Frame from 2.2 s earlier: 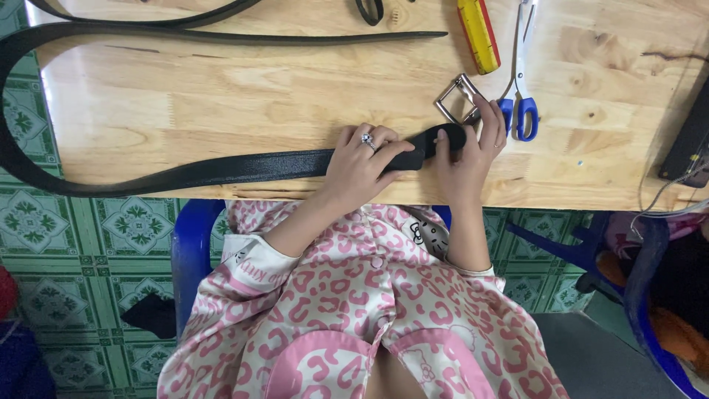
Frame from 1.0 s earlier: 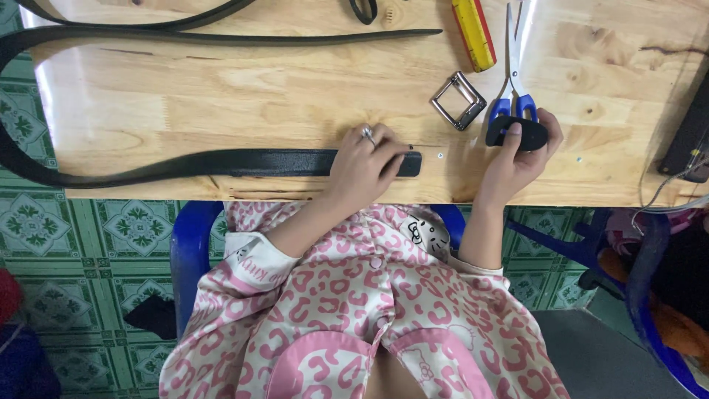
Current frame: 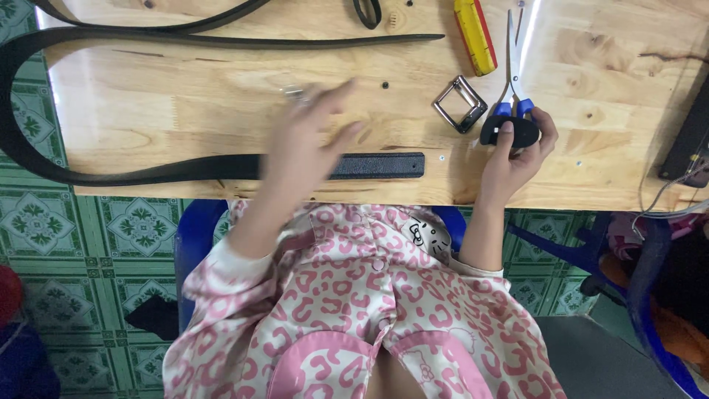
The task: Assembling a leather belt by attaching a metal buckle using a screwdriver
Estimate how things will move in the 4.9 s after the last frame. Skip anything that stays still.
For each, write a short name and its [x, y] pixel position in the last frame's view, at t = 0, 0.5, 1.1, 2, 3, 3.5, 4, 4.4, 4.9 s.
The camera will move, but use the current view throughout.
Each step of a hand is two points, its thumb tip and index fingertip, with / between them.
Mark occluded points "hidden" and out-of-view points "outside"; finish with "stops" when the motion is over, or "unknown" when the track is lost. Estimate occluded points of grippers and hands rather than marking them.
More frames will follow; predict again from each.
long black leather belt strap: [9, 135] [9, 135] outside [5, 133] [14, 139] [12, 135] [6, 131] stops
short black leather tab with holes: [510, 131] [434, 130] [452, 146] [455, 155] [460, 157] [431, 176] [358, 175] [369, 175] [370, 157]
left hand: [357, 122]/[349, 80] outside outside [34, 145]/[23, 131] [336, 190]/[344, 171] [400, 202]/[397, 149] [348, 179]/[335, 176] [345, 177]/[332, 183] [343, 157]/[339, 134]
right hand: [512, 125]/[520, 113] [448, 127]/[454, 119] [457, 133]/[476, 123] [383, 163]/[379, 153] [466, 161]/[479, 143] [432, 164]/[428, 156] [374, 198]/[382, 185] [387, 177]/[387, 173] [396, 153]/[406, 160]

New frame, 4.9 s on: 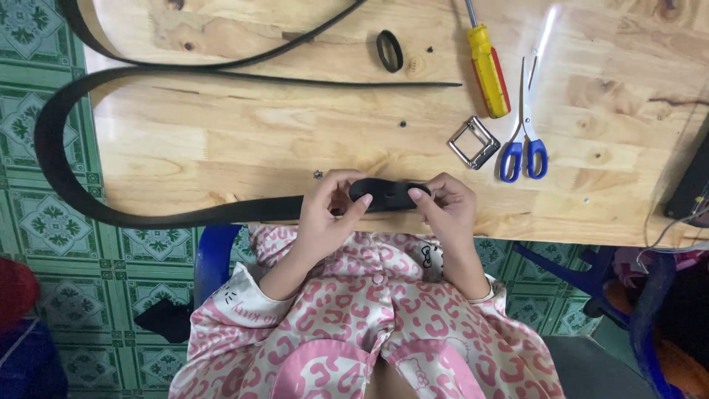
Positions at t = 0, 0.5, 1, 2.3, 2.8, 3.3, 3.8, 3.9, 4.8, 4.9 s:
long black leather belt strap: [51, 155] [51, 155] [51, 155] [81, 164] [90, 154] [100, 132] stops
short black leather tab with holes: [389, 194] [481, 127] [403, 150] [459, 195] [493, 182] [479, 176] [475, 178] [469, 186] [450, 193] [449, 196]
left hand: [364, 195]/[361, 174] [318, 147]/[324, 136] [370, 178]/[370, 139] [423, 202]/[420, 187] [419, 185]/[414, 173] [372, 122]/[382, 116] [414, 150]/[414, 146] [425, 168]/[426, 160] [412, 204]/[416, 191] [413, 202]/[418, 190]
right hand: [412, 189]/[422, 196] [501, 148]/[499, 144] [412, 168]/[418, 156] [452, 192]/[453, 183] [473, 176]/[488, 170] [473, 168]/[483, 167] [460, 171]/[474, 166] [452, 181]/[464, 174] [432, 198]/[430, 179] [430, 201]/[428, 181]

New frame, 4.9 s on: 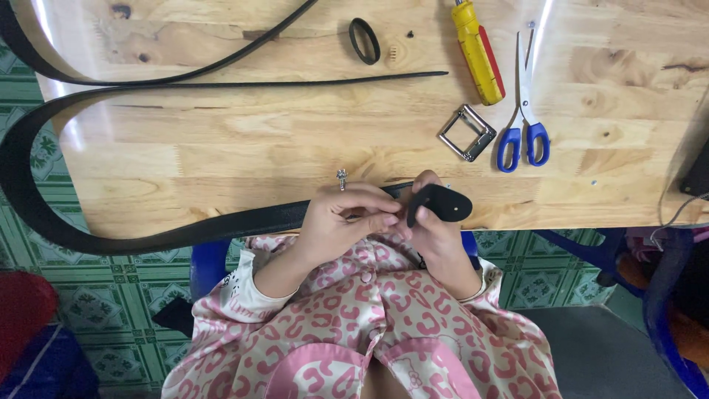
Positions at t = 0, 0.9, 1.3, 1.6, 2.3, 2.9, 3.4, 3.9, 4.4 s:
long black leather belt strap: [18, 191] [18, 191] [18, 191] [18, 191] [18, 191] [18, 191] [22, 186] [30, 197] [35, 200]
short black leather tab with holes: [439, 203] [428, 227] [428, 237] [423, 231] [423, 226] [420, 277] [486, 219] [476, 205] [466, 223]
left hand: [396, 218]/[400, 205] [381, 228]/[388, 216] [387, 233]/[387, 218] [380, 227]/[386, 216] [382, 231]/[382, 207] [379, 281]/[391, 286] [406, 217]/[399, 189] [406, 207]/[407, 195] [412, 227]/[419, 216]
right hand: [418, 210]/[416, 186] [402, 226]/[415, 212] [398, 237]/[415, 218] [398, 228]/[414, 216] [400, 221]/[402, 216] [397, 269]/[401, 281] [458, 206]/[447, 202] [452, 193]/[452, 191] [436, 216]/[435, 217]

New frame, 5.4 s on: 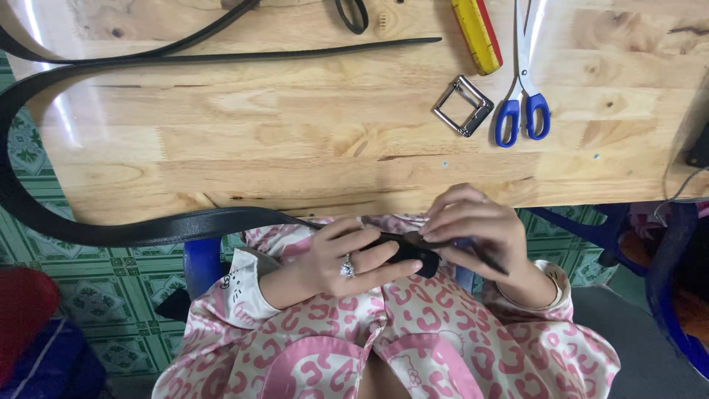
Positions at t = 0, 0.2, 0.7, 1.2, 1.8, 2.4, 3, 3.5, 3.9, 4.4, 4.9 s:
long black leather belt strap: [7, 186] [17, 185] [23, 188] [22, 189] [25, 190] [9, 193] outside outside outside outside outside
short black leather tab with holes: [463, 244] [462, 254] [467, 266] [465, 273] [461, 262] [449, 229] [436, 177] [437, 185] [438, 175] [432, 162] [430, 160]
left hand: [400, 264]/[419, 263] [400, 262]/[418, 266] [399, 260]/[417, 263] [394, 256]/[419, 263] [395, 250]/[415, 254] [400, 226]/[402, 212] [395, 201]/[396, 185] [395, 200]/[392, 185] [393, 191]/[398, 172] [388, 171]/[389, 160] [395, 176]/[390, 163]
right hand: [430, 253]/[427, 244] [434, 257]/[425, 250] [446, 268]/[432, 259] [447, 262]/[432, 260] [442, 264]/[426, 254] [419, 241]/[416, 223] [417, 178]/[407, 185] [417, 185]/[413, 185] [416, 182]/[420, 181] [432, 156]/[439, 159] [462, 154]/[455, 163]

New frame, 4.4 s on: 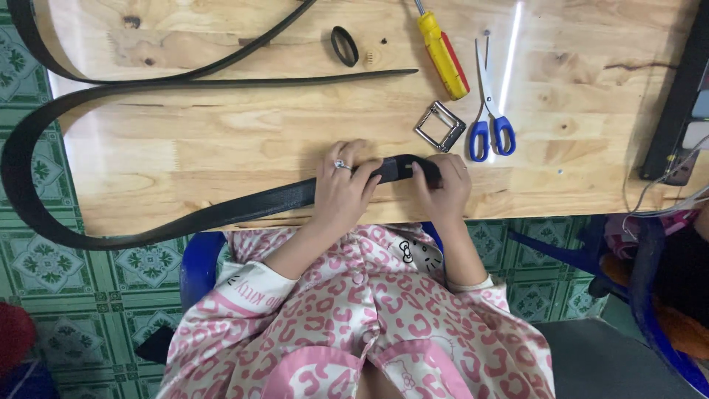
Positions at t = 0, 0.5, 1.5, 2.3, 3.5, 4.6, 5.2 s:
long black leather belt strap: [19, 186] [24, 190] [15, 194] [20, 178] [43, 165] [44, 154] [53, 155]
square metal buckle: [440, 126] [440, 126] [440, 126] [440, 126] [440, 126] [445, 128] [413, 208]
left hand: [379, 174]/[379, 165] [385, 179]/[380, 167] [383, 184]/[382, 171] [383, 182]/[383, 168] [382, 174]/[381, 164] [384, 176]/[382, 161] [381, 214]/[392, 190]
right hand: [416, 161]/[423, 164] [442, 159]/[436, 167] [423, 160]/[431, 176] [425, 162]/[436, 179] [433, 155]/[438, 165] [432, 142]/[459, 105] [411, 223]/[442, 181]

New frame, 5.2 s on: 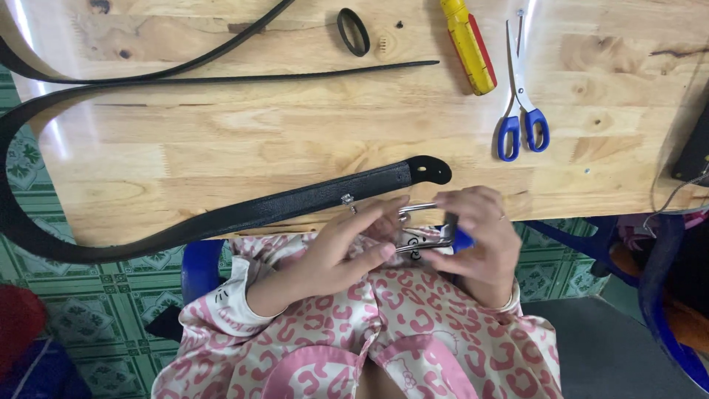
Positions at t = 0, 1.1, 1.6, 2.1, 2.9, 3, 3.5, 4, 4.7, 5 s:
long black leather belt strap: [4, 205] [4, 205] [4, 205] [4, 205] [4, 205] [4, 205] [4, 205] [4, 205] [25, 220] [27, 222]
short black leather tab with holes: [428, 170] [428, 170] [428, 170] [428, 170] [428, 170] [428, 170] [428, 170] [428, 170] [438, 176] [440, 179]
square metal buckle: [424, 228] [392, 237] [390, 250] [391, 274] [389, 274] [389, 274] [385, 273] [395, 228] [418, 191] [421, 191]
left hand: [391, 247]/[403, 219] [382, 263]/[395, 253] [366, 244]/[375, 238] [363, 268]/[379, 265] [360, 269]/[378, 275] [360, 269]/[376, 273] [363, 263]/[374, 260] [386, 229]/[386, 224] [403, 201]/[406, 195] [408, 202]/[408, 193]
right hand: [422, 248]/[462, 217] [412, 239]/[408, 224] [406, 250]/[397, 247] [421, 269]/[415, 271] [419, 266]/[408, 274] [414, 266]/[403, 275] [408, 272]/[398, 279] [449, 255]/[447, 229] [448, 187]/[445, 188] [455, 191]/[445, 198]

